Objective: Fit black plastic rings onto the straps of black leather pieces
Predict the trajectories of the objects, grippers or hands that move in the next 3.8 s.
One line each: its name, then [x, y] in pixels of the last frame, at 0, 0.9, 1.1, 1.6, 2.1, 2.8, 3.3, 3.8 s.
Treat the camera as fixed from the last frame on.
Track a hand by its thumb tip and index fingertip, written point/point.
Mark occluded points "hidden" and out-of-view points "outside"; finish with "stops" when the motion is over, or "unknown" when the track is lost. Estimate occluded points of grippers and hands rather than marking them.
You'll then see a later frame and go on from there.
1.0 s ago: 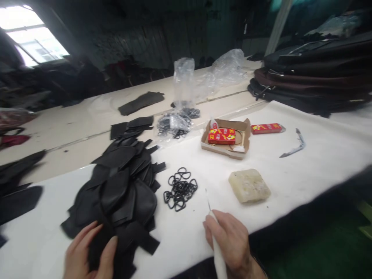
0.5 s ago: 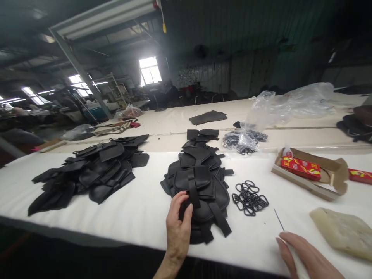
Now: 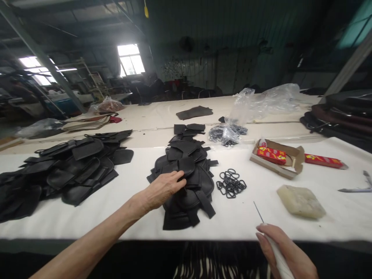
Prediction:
white-handled awl: [276, 252] [235, 195] [237, 196] [244, 213] [237, 226] [248, 226] [264, 221] [247, 269]
black leather piece with strap: [182, 172] [221, 233] [221, 234] [224, 235] [221, 239] [227, 241] [236, 232] [234, 232]
black plastic D-ring: hidden hidden [233, 190] [231, 198] [223, 207] [226, 215] hidden hidden
left hand: [169, 185]/[182, 188] [223, 207]/[224, 218] [223, 209]/[225, 216] [224, 209]/[226, 221] [222, 211]/[224, 208] [224, 212]/[225, 211] [229, 222]/[226, 219] [227, 223]/[234, 234]
right hand: [258, 240]/[258, 232] [236, 194]/[229, 188] [237, 192]/[232, 190] [238, 206]/[232, 203] [231, 217]/[225, 220] [233, 216]/[235, 212] [243, 209]/[250, 208] [236, 256]/[231, 271]

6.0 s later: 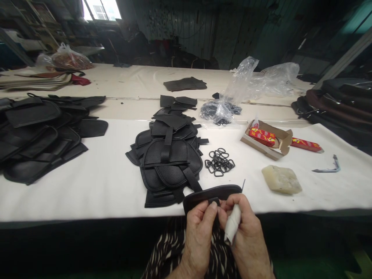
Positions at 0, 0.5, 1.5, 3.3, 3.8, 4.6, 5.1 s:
white-handled awl: [234, 220] [232, 216] [228, 238] [327, 178] [316, 171] [288, 209] [273, 207]
black leather piece with strap: [213, 201] [212, 198] [212, 195] hidden [221, 193] [224, 198] [223, 197]
left hand: [216, 203]/[225, 202] [216, 201]/[224, 201] [214, 197]/[219, 195] unknown
right hand: [221, 208]/[225, 213] [220, 204]/[226, 210] [220, 223]/[216, 218] [309, 168]/[316, 183] [299, 165]/[307, 178] [280, 194]/[269, 205] [264, 191]/[256, 201]

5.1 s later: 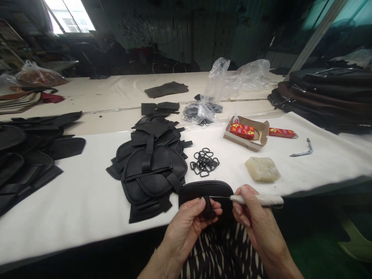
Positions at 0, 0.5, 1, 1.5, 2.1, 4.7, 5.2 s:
white-handled awl: [251, 200] [248, 201] [248, 217] [276, 228] [228, 236] hidden hidden
black leather piece with strap: [206, 199] [206, 199] [206, 200] [207, 202] [206, 200] outside hidden
left hand: [207, 200]/[215, 204] [208, 199]/[215, 203] [206, 197]/[214, 204] [204, 196]/[212, 206] [205, 198]/[209, 208] [102, 192]/[111, 191] [162, 187]/[162, 168]
right hand: [242, 186]/[236, 197] [235, 189]/[235, 206] [226, 209]/[231, 217] [253, 222]/[260, 234] [211, 220]/[205, 211] unknown

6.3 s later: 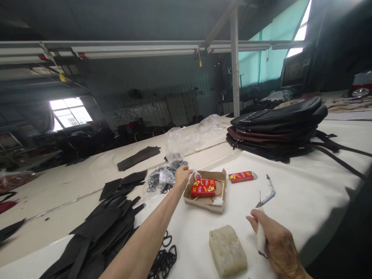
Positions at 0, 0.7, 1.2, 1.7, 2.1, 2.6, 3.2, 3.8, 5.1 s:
white-handled awl: [261, 229] [260, 227] [259, 226] [265, 245] outside outside outside outside [277, 248]
small white glue bottle with red label: [197, 177] [197, 174] [198, 170] [189, 219] outside outside outside outside outside
left hand: [192, 166]/[190, 165] [200, 170]/[199, 169] [201, 168]/[200, 167] [196, 232]/[198, 227] outside outside outside outside outside
right hand: [252, 221]/[250, 216] [252, 218]/[250, 214] [250, 218]/[249, 216] [247, 232]/[251, 233] [184, 267]/[198, 266] [208, 266]/[221, 274] [227, 278]/outside outside [256, 232]/[267, 240]

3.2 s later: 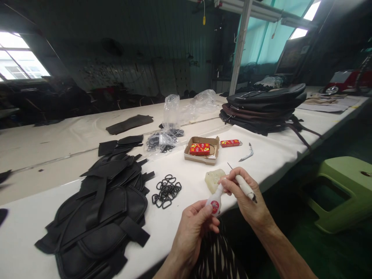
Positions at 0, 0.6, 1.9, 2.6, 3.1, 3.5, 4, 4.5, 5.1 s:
white-handled awl: [244, 184] [246, 186] [250, 174] [248, 175] [246, 177] [246, 177] [245, 177] stops
small white glue bottle with red label: [215, 202] [214, 204] [199, 194] [203, 194] [205, 192] [207, 192] [201, 186] [203, 182] [206, 180]
left hand: [215, 204]/[219, 206] [213, 205]/[216, 213] [201, 193]/[198, 199] [204, 192]/[199, 195] [206, 190]/[201, 193] [209, 190]/[205, 194] [204, 187]/[201, 191] [203, 183]/[203, 185] [206, 182]/[207, 187]
right hand: [224, 180]/[230, 183] [225, 180]/[231, 184] [239, 167]/[244, 172] [237, 169]/[242, 173] [237, 169]/[242, 173] [236, 170]/[241, 174] [235, 170]/[240, 174] stops

